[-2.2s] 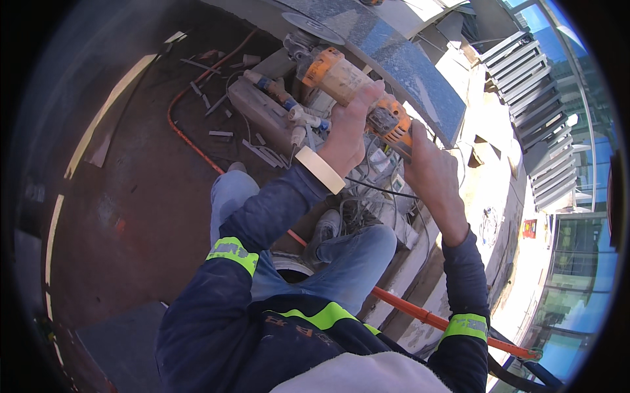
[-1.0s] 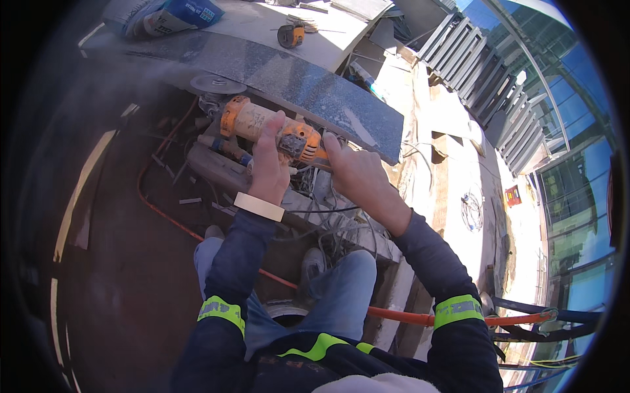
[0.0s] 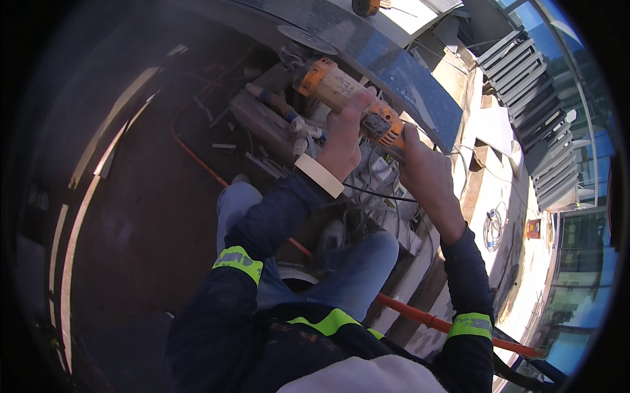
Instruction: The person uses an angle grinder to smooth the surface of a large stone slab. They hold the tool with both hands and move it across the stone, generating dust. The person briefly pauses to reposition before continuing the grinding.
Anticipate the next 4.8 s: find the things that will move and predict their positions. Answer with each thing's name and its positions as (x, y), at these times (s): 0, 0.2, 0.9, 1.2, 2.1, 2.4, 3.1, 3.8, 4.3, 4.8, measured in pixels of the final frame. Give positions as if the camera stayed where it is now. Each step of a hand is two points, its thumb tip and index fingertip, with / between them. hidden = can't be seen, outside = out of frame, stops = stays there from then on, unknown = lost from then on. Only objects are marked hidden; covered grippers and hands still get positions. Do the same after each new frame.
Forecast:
orange angle grinder: (345, 92) (353, 98) (346, 91) (334, 81) (345, 92) (359, 105) (342, 90) (318, 70) (362, 107) (359, 103)
left hand: (369, 91)/(367, 91) (380, 99)/(377, 98) (369, 90)/(364, 88) (355, 75)/(351, 74) (364, 90)/(362, 91) (382, 103)/(377, 103) (363, 86)/(360, 86) (339, 62)/(338, 65) (387, 104)/(380, 103) (384, 100)/(378, 99)
right hand: (407, 159)/(406, 130) (412, 165)/(413, 135) (406, 153)/(404, 125) (394, 142)/(396, 115) (404, 163)/(404, 132) (417, 171)/(417, 145) (404, 155)/(402, 127) (386, 131)/(385, 112) (418, 177)/(420, 144) (417, 171)/(417, 139)

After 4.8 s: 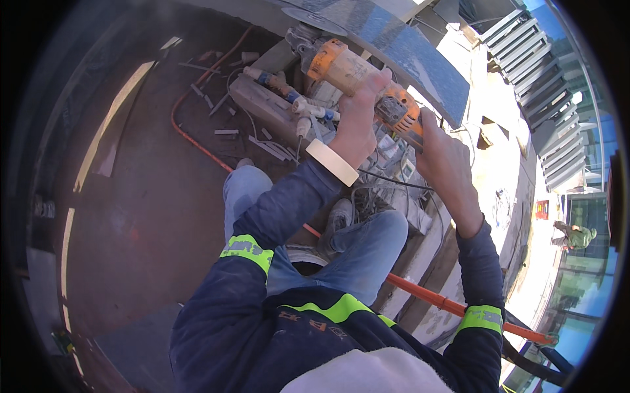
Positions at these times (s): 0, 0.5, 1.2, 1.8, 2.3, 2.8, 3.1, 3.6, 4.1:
orange angle grinder: (360, 78) (339, 61) (333, 58) (368, 85) (342, 64) (321, 49) (321, 50) (366, 83) (344, 64)
left hand: (386, 74)/(380, 73) (359, 54)/(356, 56) (354, 51)/(351, 52) (394, 82)/(385, 80) (365, 58)/(361, 61) (342, 41)/(340, 44) (340, 42)/(339, 46) (390, 78)/(384, 79) (366, 56)/(360, 59)
right hand: (425, 147)/(423, 113) (409, 123)/(406, 100) (406, 126)/(403, 100) (432, 158)/(430, 123) (412, 129)/(409, 105) (395, 108)/(392, 89) (396, 115)/(394, 95) (429, 158)/(429, 124) (412, 132)/(409, 103)

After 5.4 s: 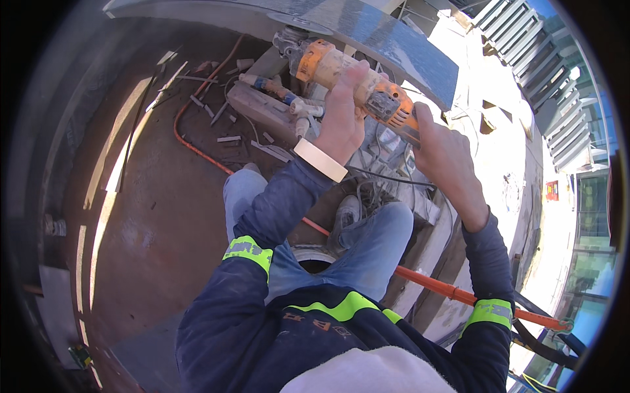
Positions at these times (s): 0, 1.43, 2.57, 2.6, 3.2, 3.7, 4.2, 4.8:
orange angle grinder: (349, 77) (326, 62) (344, 73) (342, 73) (319, 56) (322, 61) (358, 83) (349, 75)
left hand: (360, 64)/(362, 65) (333, 48)/(336, 51) (356, 62)/(358, 64) (354, 61)/(356, 63) (327, 42)/(328, 45) (330, 44)/(333, 48) (371, 69)/(372, 70) (359, 61)/(361, 62)
right hand: (425, 141)/(421, 116) (402, 121)/(398, 96) (415, 130)/(411, 99) (413, 128)/(409, 98) (398, 110)/(392, 85) (400, 116)/(395, 92) (426, 145)/(424, 114) (422, 134)/(416, 106)

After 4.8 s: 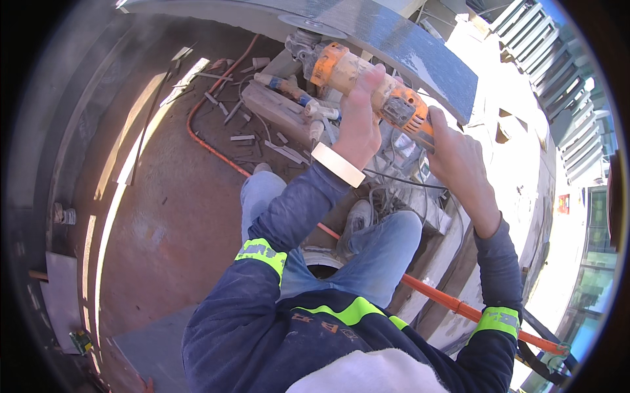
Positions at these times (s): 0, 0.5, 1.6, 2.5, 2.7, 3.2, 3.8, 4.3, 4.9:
orange angle grinder: (365, 82) (347, 68) (379, 91) (339, 64) (337, 64) (377, 89) (354, 73) (345, 64) (379, 92)
left hand: (376, 68)/(378, 68) (357, 53)/(358, 55) (392, 79)/(392, 79) (347, 50)/(350, 52) (346, 46)/(348, 50) (391, 77)/(388, 77) (364, 58)/(364, 58) (350, 51)/(359, 52) (390, 81)/(394, 82)
right hand: (438, 146)/(433, 117) (423, 127)/(418, 103) (446, 160)/(445, 127) (417, 122)/(411, 98) (415, 122)/(410, 96) (447, 157)/(443, 126) (428, 133)/(423, 109) (420, 130)/(416, 118) (446, 158)/(442, 124)

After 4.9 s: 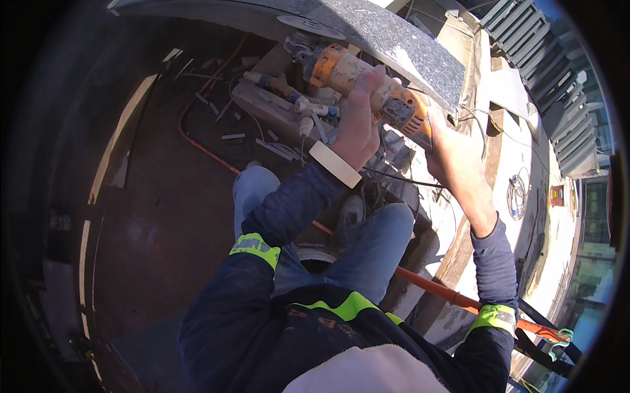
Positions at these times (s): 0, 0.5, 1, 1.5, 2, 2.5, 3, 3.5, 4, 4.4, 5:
orange angle grinder: (365, 83) (336, 64) (351, 74) (355, 76) (331, 60) (371, 86) (350, 72) (342, 68) (376, 89) (350, 75) (350, 74)
left hand: (375, 70)/(379, 72) (345, 51)/(353, 52) (361, 61)/(363, 60) (364, 62)/(371, 65) (339, 45)/(349, 48) (380, 74)/(388, 78) (360, 59)/(364, 62) (353, 55)/(358, 58) (387, 77)/(393, 78) (360, 61)/(365, 63) (343, 52)/(361, 60)
right hand: (435, 146)/(430, 112) (412, 121)/(408, 86) (421, 136)/(415, 104) (425, 139)/(421, 102) (404, 119)/(402, 82) (439, 157)/(439, 111) (420, 136)/(419, 100) (415, 132)/(414, 99) (440, 156)/(439, 116) (420, 140)/(419, 103) (413, 138)/(417, 117)

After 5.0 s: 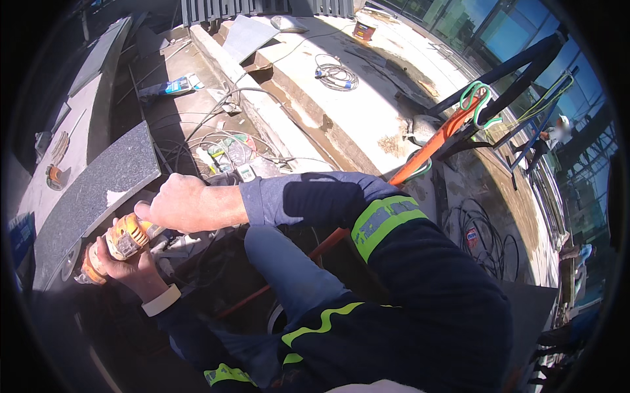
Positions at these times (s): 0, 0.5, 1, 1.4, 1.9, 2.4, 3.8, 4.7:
orange angle grinder: (111, 249) (126, 241) (113, 252) (110, 247) (122, 293) (140, 318) hidden (140, 309)
left hand: (98, 239)/(110, 222) (108, 234)/(121, 214) (99, 244)/(109, 228) (93, 240)/(104, 224) (107, 296)/(113, 284) (127, 308)/(126, 297) (210, 245)/(217, 239) (132, 302)/(135, 295)
right hand: (174, 217)/(157, 207) (185, 213)/(174, 203) (169, 225)/(155, 212) (157, 222)/(146, 211) (171, 251)/(141, 250) (180, 292)/(157, 280) (298, 273)/(303, 238) (186, 281)/(156, 267)

